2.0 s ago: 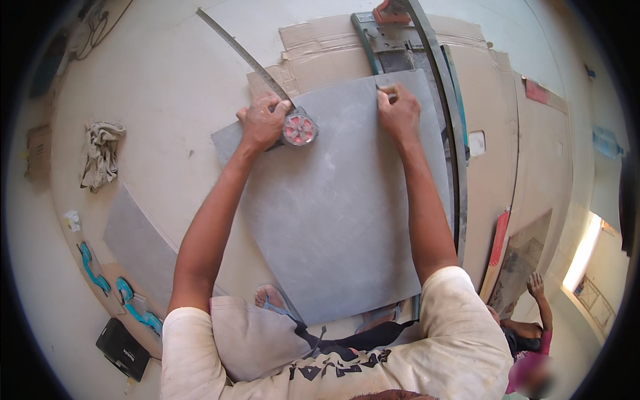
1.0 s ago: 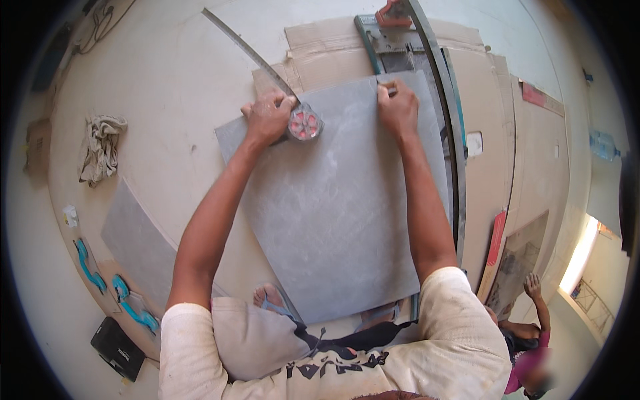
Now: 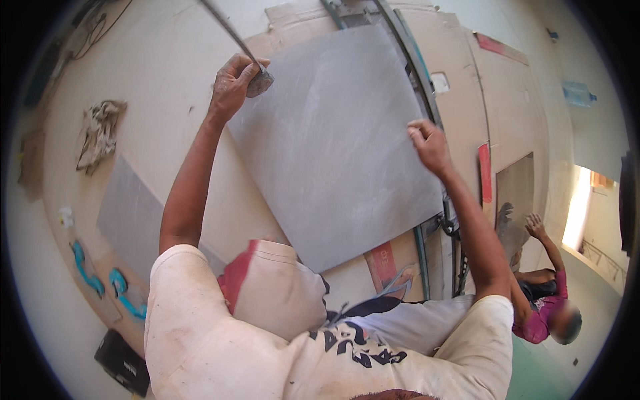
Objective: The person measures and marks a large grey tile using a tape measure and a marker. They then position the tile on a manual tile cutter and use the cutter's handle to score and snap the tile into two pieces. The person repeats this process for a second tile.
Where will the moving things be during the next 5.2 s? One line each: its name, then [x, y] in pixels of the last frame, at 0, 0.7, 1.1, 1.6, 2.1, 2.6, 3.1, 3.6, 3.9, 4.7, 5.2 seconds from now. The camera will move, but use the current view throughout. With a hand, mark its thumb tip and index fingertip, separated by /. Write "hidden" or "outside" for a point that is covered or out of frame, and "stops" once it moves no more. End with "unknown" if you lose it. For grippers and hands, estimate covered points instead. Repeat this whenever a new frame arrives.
tape measure: [258, 82] [309, 267] [297, 268] stops
thin marker: [410, 128] [406, 184] [409, 208] [413, 217] [416, 216] [412, 219] [412, 221] [412, 221] [413, 222] [412, 220] [409, 217]
left hand: [253, 65]/[259, 69] [307, 269]/[305, 271] [297, 272]/[294, 272] [299, 268]/[298, 263] [300, 267]/[297, 263] [299, 270]/[295, 270] [297, 271]/[293, 269] [295, 269]/[292, 267] stops
right hand: [411, 130]/[410, 127] [409, 189]/[402, 188] [412, 210]/[407, 209] [416, 219]/[412, 215] [419, 218]/[417, 213] [416, 222]/[414, 217] [414, 223]/[412, 219] stops

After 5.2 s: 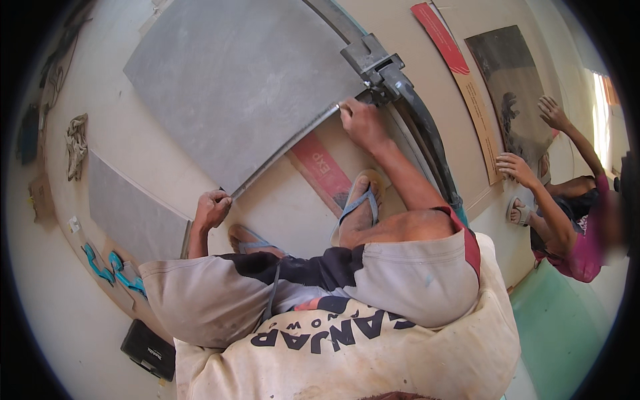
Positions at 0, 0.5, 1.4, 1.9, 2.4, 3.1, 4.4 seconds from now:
tape measure: [222, 195] [224, 198] [185, 216] [196, 216] stops
left hand: [229, 200]/[230, 206] [229, 202]/[230, 206] [181, 202]/[169, 206] [262, 131]/[258, 107] [263, 124]/[256, 105] [199, 140]/[170, 151] [201, 135]/[179, 147]

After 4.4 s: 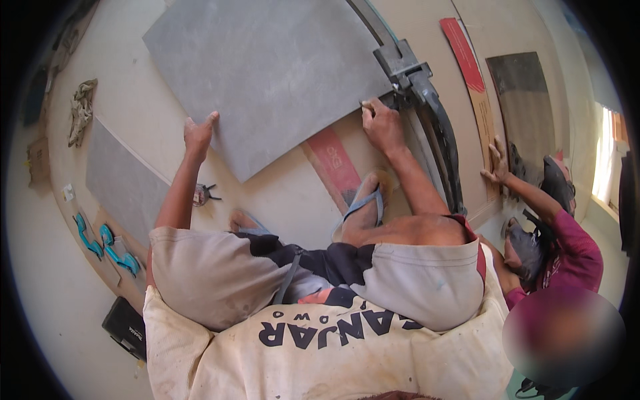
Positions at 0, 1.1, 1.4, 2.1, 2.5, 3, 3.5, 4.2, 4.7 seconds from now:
thin marker: [364, 105] [368, 114] [371, 116] [366, 108] [364, 104] [366, 108] [331, 136] [280, 225] [280, 225]
large grey tile: [265, 68] [266, 63] [264, 67] [265, 67] [264, 66] [264, 68] [260, 64] [260, 51] [257, 51]
left hand: [217, 112]/[191, 121] [219, 111]/[196, 118] [217, 112]/[193, 119] [218, 112]/[193, 119] [218, 111]/[192, 120] [221, 112]/[197, 118] [214, 109]/[193, 118] [219, 104]/[200, 112] [210, 102]/[199, 118]
right hand: [367, 108]/[367, 105] [369, 117]/[369, 113] [374, 120]/[374, 116] [372, 113]/[373, 110] [367, 109]/[368, 105] [372, 114]/[372, 112] [343, 137]/[344, 134] [399, 82]/[398, 77] [379, 32]/[376, 36]

